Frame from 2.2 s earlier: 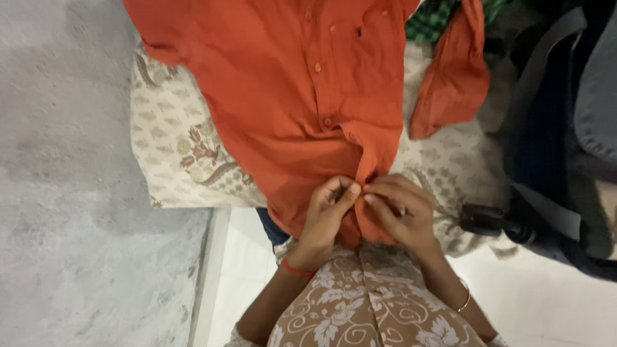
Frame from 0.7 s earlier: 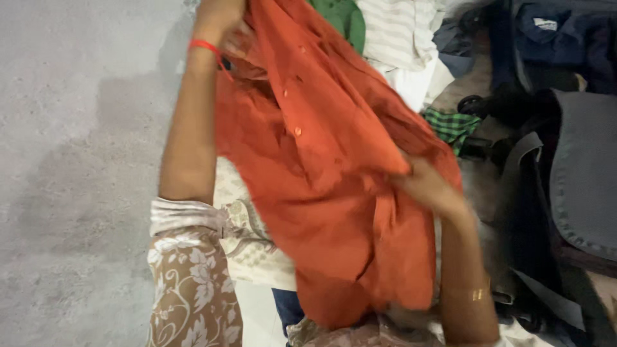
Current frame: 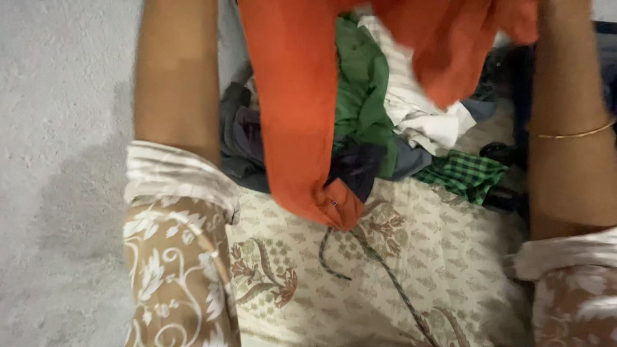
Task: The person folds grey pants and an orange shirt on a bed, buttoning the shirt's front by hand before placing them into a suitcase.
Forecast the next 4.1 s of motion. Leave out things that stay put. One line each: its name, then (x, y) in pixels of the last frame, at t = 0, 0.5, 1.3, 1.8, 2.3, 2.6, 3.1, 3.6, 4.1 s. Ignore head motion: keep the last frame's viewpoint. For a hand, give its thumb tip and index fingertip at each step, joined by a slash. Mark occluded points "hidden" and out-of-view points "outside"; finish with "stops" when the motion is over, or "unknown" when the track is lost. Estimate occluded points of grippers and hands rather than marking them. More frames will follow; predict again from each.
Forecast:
orange button-up shirt: (323, 48) (321, 120) (331, 195) (320, 200) (324, 202) (343, 202) (342, 194) (341, 193) (342, 139)
left hand: outside (147, 140)/(157, 108) (189, 269)/(189, 247) (210, 289)/(210, 275) (182, 267)/(183, 261) (260, 278)/(258, 258) (291, 291)/(284, 266) (279, 260)/(274, 243) (224, 120)/(222, 107)
right hand: (504, 32)/outside (481, 170)/(479, 153) (435, 259)/(423, 244) (384, 231)/(371, 215) (310, 118)/(313, 103) (429, 256)/(432, 249) (465, 234)/(476, 202) (456, 224)/(451, 222) (497, 63)/(487, 61)

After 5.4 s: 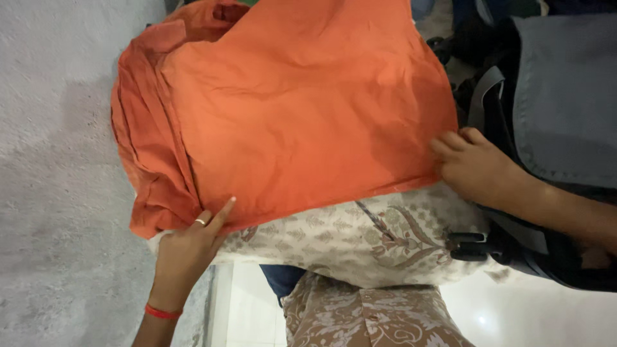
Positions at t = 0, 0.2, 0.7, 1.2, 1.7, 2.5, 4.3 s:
orange button-up shirt: (289, 120) (291, 126) (278, 103) (276, 99) (283, 107) (274, 140) (258, 156)
left hand: (226, 235)/(230, 198) (244, 247)/(238, 212) (211, 163)/(200, 167) (235, 164)/(224, 146) (221, 206)/(236, 173) (210, 260)/(208, 244) (203, 212)/(198, 199)
right hand: (455, 179)/(449, 176) (451, 192)/(428, 186) (432, 127)/(427, 123) (414, 120)/(407, 108) (419, 162)/(405, 159) (400, 156)/(393, 154) (216, 104)/(206, 79)

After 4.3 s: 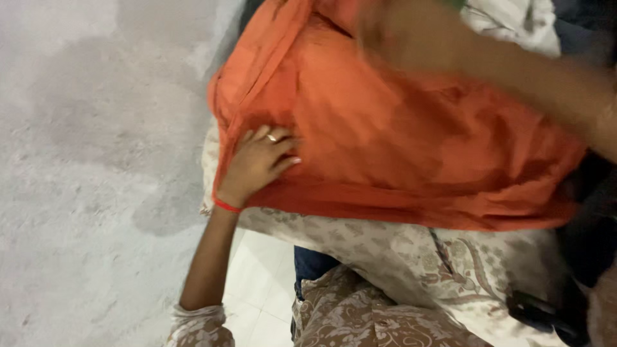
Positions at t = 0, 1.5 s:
left hand: (298, 162)/(296, 148) (268, 141)/(251, 121)
right hand: (364, 64)/(362, 35) (412, 71)/(415, 58)

